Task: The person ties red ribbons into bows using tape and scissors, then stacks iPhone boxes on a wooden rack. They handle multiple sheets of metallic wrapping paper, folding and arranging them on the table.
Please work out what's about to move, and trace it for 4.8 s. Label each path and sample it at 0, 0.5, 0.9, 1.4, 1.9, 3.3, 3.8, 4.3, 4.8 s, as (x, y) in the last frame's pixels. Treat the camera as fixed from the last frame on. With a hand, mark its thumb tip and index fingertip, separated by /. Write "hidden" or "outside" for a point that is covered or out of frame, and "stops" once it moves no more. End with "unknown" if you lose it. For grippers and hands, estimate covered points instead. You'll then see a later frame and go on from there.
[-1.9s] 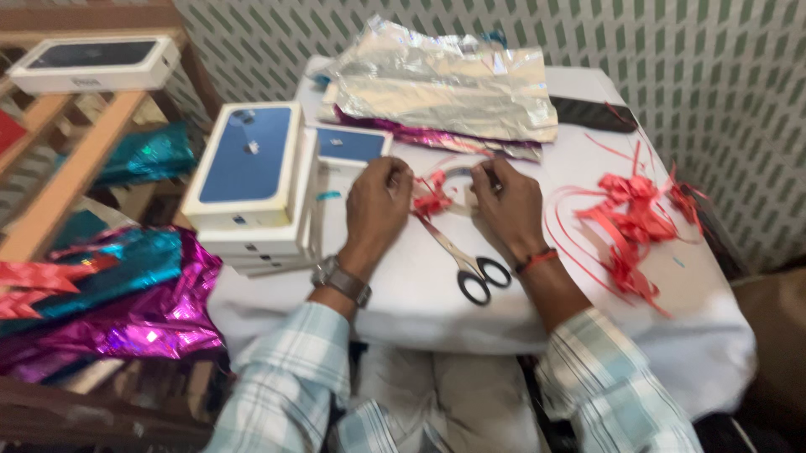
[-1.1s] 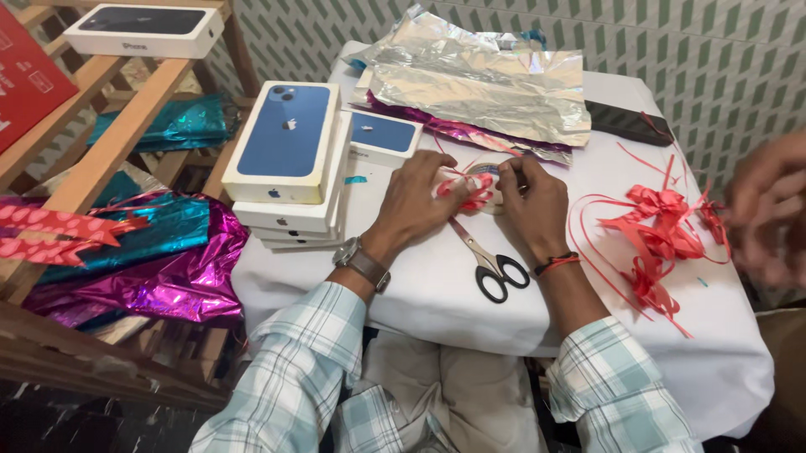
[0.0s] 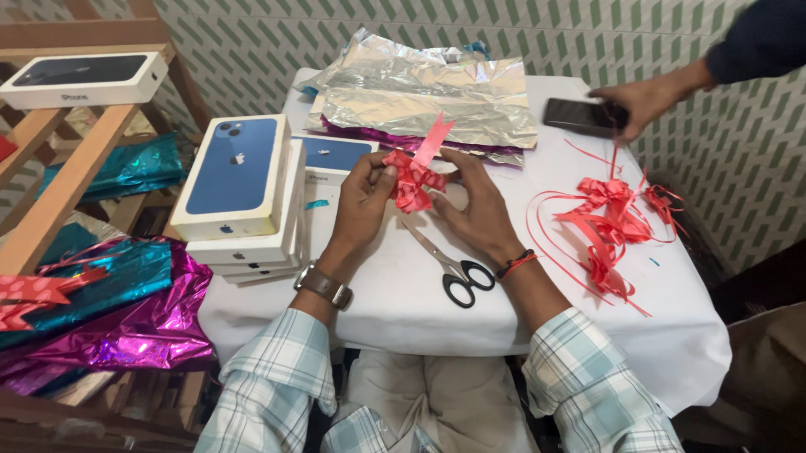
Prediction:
red polka-dot ribbon bow: (412, 176) (419, 184) (414, 193) (447, 175) (447, 169) (417, 165) (419, 150) (433, 168) (421, 166)
left hand: (393, 168)/(400, 160) (398, 173)/(407, 166) (400, 176)/(408, 170) (420, 200)/(426, 172) (429, 194)/(430, 179) (382, 159)/(380, 155) (379, 158)/(377, 155) (405, 173)/(405, 164) (383, 161)/(384, 159)
right hand: (433, 200)/(443, 150) (429, 197)/(454, 132) (427, 206)/(432, 183) (456, 177)/(458, 170) (457, 183)/(456, 183) (465, 177)/(437, 169) (519, 145)/(530, 129) (450, 184)/(461, 152) (459, 198)/(462, 190)

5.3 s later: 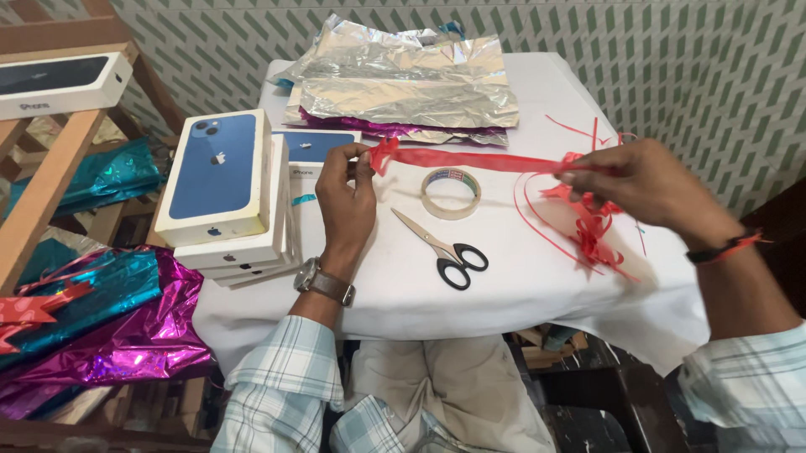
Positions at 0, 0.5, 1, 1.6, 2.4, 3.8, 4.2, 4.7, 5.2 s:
red polka-dot ribbon bow: (453, 159) (503, 157) (474, 149) (455, 165) (450, 160) stops
red ribbon bow: (594, 239) (594, 239) (594, 239) (594, 239) (594, 239) (559, 193) (470, 183) (433, 170) (418, 158)
left hand: (369, 154)/(367, 152) (371, 157)/(368, 163) (363, 166)/(356, 173) (353, 180)/(361, 176) (357, 181)/(359, 175) (400, 172)/(394, 153) (430, 200)/(447, 173) (410, 176)/(413, 167) (398, 165)/(400, 160)
right hand: (575, 181)/(566, 176) (648, 157)/(636, 166) (586, 135)/(599, 143) (543, 151)/(559, 149) (606, 107)/(616, 102) (591, 181)/(583, 192) (488, 170)/(489, 183) (484, 157)/(475, 159) (424, 198)/(436, 155)

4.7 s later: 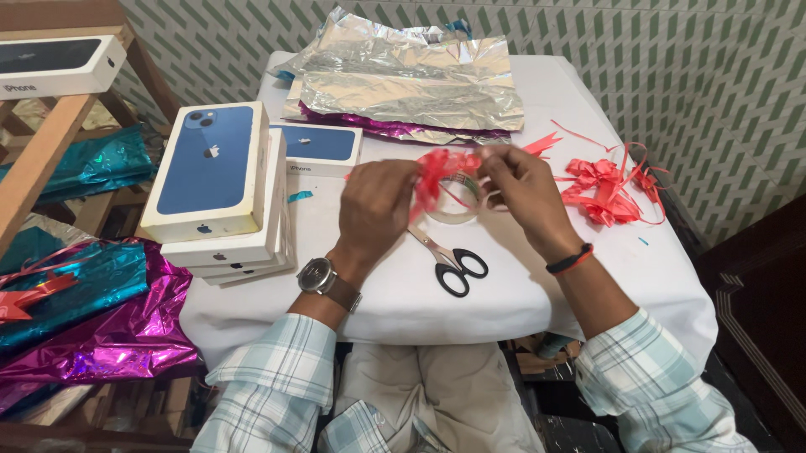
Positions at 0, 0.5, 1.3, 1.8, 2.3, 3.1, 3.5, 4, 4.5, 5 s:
red ribbon bow: (438, 174) (424, 160) (433, 166) (432, 158) (491, 139) (451, 154) (457, 146) stops
red ribbon bow: (609, 205) (609, 205) (609, 205) (609, 205) (609, 205) (609, 205) (609, 205) (613, 205) (604, 181) (455, 208)
left hand: (414, 178)/(417, 169) (402, 166)/(404, 161) (414, 174)/(418, 167) (391, 157)/(392, 154) (363, 151)/(363, 167) (348, 166)/(344, 181) (346, 163)/(325, 161) (374, 164)/(370, 160) (402, 173)/(394, 170) (425, 204)/(435, 165)
right hand: (489, 162)/(480, 163) (427, 201)/(441, 158) (441, 192)/(438, 162) (511, 166)/(505, 153) (635, 121)/(627, 118) (541, 142)/(555, 114) (569, 137)/(587, 112) (603, 240)/(615, 198) (622, 178)/(617, 177) (472, 235)/(461, 217)

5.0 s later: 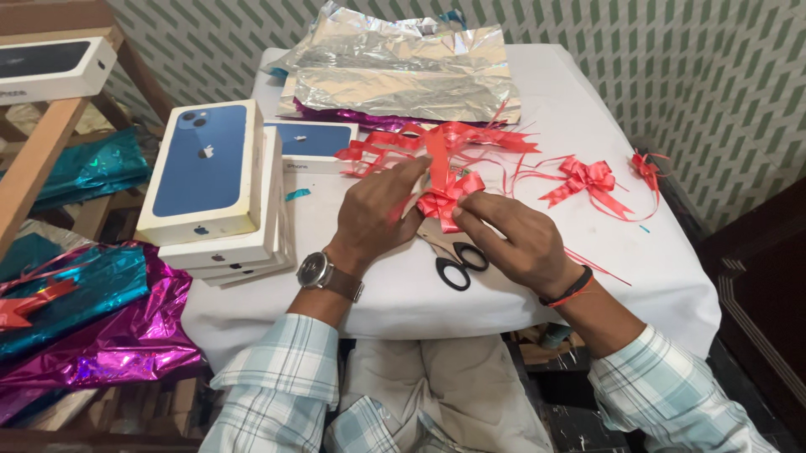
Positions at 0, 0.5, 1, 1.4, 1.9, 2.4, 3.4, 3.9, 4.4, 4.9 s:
red ribbon bow: (447, 195) (453, 162) (445, 164) (414, 148) (429, 165) (427, 174) (425, 169) (426, 172) (427, 157) (453, 157)
left hand: (422, 196)/(430, 156) (424, 185)/(413, 170) (434, 194)/(446, 173) (392, 158)/(391, 157) (412, 173)/(414, 177) (413, 170)/(419, 166) (414, 168)/(417, 169) (418, 173)/(420, 166) (400, 156)/(402, 156) (383, 149)/(385, 150)
right hand: (469, 225)/(457, 207) (488, 169)/(488, 161) (466, 178)/(466, 176) (445, 188)/(459, 127) (445, 210)/(437, 145) (441, 195)/(440, 161) (438, 190)/(436, 159) (444, 184)/(441, 166) (477, 168)/(477, 161) (557, 165)/(555, 156)

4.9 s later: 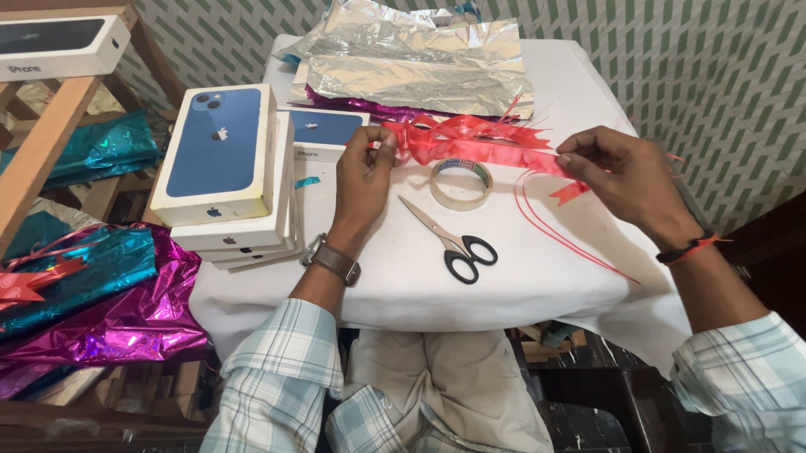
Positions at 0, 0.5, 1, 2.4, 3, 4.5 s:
red ribbon bow: (466, 150) (493, 136) (460, 140) stops
red ribbon bow: (582, 186) (582, 186) (582, 186) (622, 147) (447, 159) (438, 167)
left hand: (393, 139)/(395, 141) (361, 133)/(360, 140) (354, 146)/(345, 153) (398, 153)/(383, 135) (442, 180)/(434, 160) (416, 173)/(418, 160)
right hand: (568, 162)/(567, 153) (624, 142)/(621, 138) (562, 128)/(565, 121) (615, 168)/(633, 142) (456, 189)/(462, 157) (450, 188)/(457, 166)

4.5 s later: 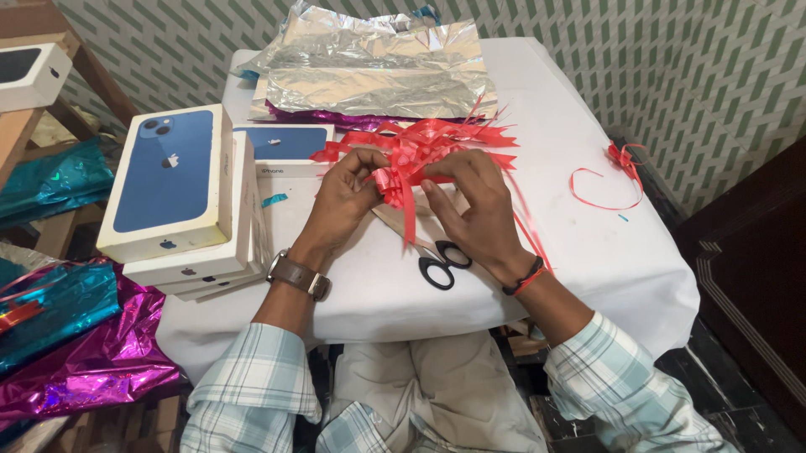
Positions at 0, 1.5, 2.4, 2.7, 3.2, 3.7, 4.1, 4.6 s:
right hand: (420, 192)/(425, 169) (401, 194)/(411, 187) (425, 188)/(429, 186) (471, 183)/(478, 180) (578, 190)/(571, 192) (703, 210)/(728, 233) (644, 180)/(660, 184) (399, 187)/(403, 143)

